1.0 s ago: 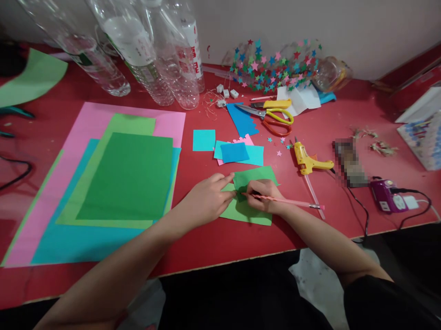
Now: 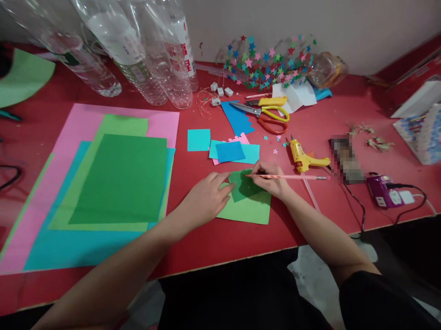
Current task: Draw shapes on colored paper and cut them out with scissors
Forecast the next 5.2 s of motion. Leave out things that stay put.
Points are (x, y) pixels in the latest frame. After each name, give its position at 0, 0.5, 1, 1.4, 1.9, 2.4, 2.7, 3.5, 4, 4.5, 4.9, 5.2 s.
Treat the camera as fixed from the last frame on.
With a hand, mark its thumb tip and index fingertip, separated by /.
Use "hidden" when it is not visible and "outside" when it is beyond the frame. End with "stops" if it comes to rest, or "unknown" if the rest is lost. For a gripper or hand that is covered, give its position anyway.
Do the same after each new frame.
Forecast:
pink pencil: (288, 177) (284, 177) (283, 178) (284, 178) (285, 180) (288, 180) (288, 180) (283, 184) stops

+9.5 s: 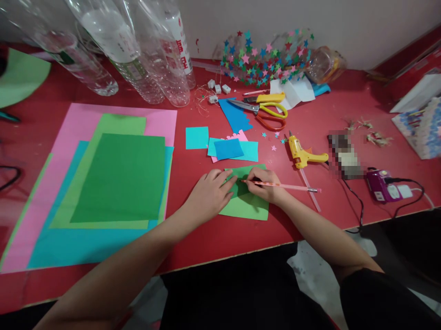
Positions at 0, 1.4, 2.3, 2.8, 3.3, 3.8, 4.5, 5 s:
pink pencil: (282, 185) (283, 190) (286, 189) (284, 187) (283, 188) (285, 190) (287, 191) (282, 195)

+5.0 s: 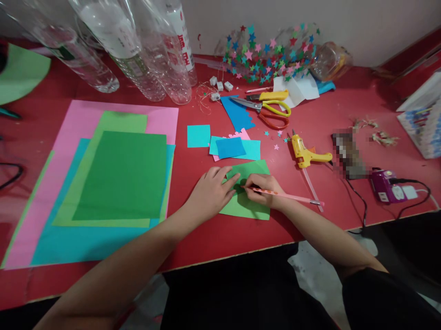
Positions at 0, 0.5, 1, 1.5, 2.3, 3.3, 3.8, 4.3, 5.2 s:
pink pencil: (284, 195) (286, 195) (288, 194) (286, 198) (276, 186) (285, 189) (294, 194) (283, 181) (284, 178)
small dark green paper rectangle: (245, 177) (245, 177) (245, 177) (245, 177) (245, 176) (243, 185) (241, 191) (238, 191) (238, 190)
left hand: (234, 190)/(238, 175) (234, 189)/(238, 175) (234, 190)/(238, 175) (234, 190)/(238, 175) (235, 189)/(237, 167) (224, 180)/(230, 175) (224, 180)/(230, 180) (227, 181)/(234, 181) (230, 184)/(237, 183)
right hand: (248, 189)/(250, 193) (252, 186)/(253, 190) (254, 186)/(256, 190) (252, 191)/(253, 195) (261, 163)/(259, 158) (262, 174)/(261, 166) (267, 167)/(260, 165) (245, 180)/(247, 179) (249, 180)/(252, 183)

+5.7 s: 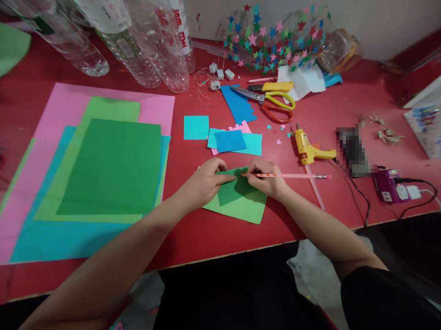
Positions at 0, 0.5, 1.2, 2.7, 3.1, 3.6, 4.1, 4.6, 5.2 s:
pink pencil: (287, 176) (286, 179) (290, 180) (290, 180) (287, 184) (286, 186) (285, 183) (289, 168) (295, 182)
small dark green paper rectangle: (237, 186) (237, 186) (237, 186) (237, 186) (237, 186) (237, 186) (240, 180) (243, 150) (239, 148)
small light green paper rectangle: (235, 206) (235, 206) (235, 206) (235, 206) (235, 206) (235, 206) (235, 206) (235, 199) (232, 192)
left hand: (228, 178)/(236, 179) (227, 178)/(237, 179) (227, 178)/(236, 179) (226, 178)/(237, 178) (225, 178)/(237, 178) (227, 179)/(236, 178) (220, 169)/(231, 169) (222, 175)/(229, 171) (232, 200)/(244, 178)
right hand: (249, 175)/(253, 178) (249, 173)/(252, 176) (252, 179)/(256, 179) (253, 174)/(256, 177) (250, 177)/(254, 179) (248, 180)/(251, 183) (259, 156)/(255, 150) (263, 149)/(269, 141) (263, 154)/(259, 154)

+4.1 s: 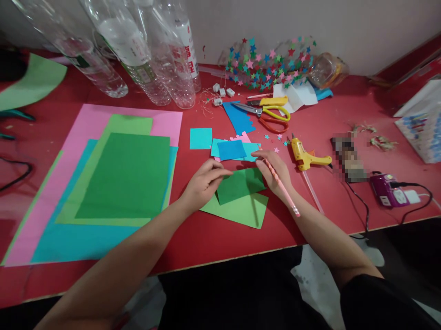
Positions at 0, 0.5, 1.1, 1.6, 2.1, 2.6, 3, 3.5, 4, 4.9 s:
pink pencil: (282, 187) (287, 173) (292, 186) (273, 199) (277, 190) (289, 172) (275, 187) (273, 183) (272, 181) (275, 184)
small dark green paper rectangle: (240, 185) (244, 157) (239, 156) stops
small light green paper rectangle: (235, 208) (236, 204) (233, 198) (237, 197) (251, 191) (260, 194) (262, 190) (262, 186) stops
left hand: (222, 175)/(233, 175) (224, 180)/(230, 177) (233, 204)/(244, 183) (222, 180)/(229, 175) (224, 182)/(230, 184) (231, 187)/(234, 187) (230, 196)/(230, 196) (233, 204)/(238, 191) (231, 207)/(237, 195) (231, 206)/(237, 195)
right hand: (257, 163)/(254, 158) (262, 157)/(267, 149) (261, 161)/(258, 161) (254, 181)/(246, 182) (262, 171)/(256, 171) (250, 173)/(250, 175) (244, 183)/(244, 182) (240, 182)/(244, 185) (240, 182)/(244, 186) (241, 179)/(244, 182)

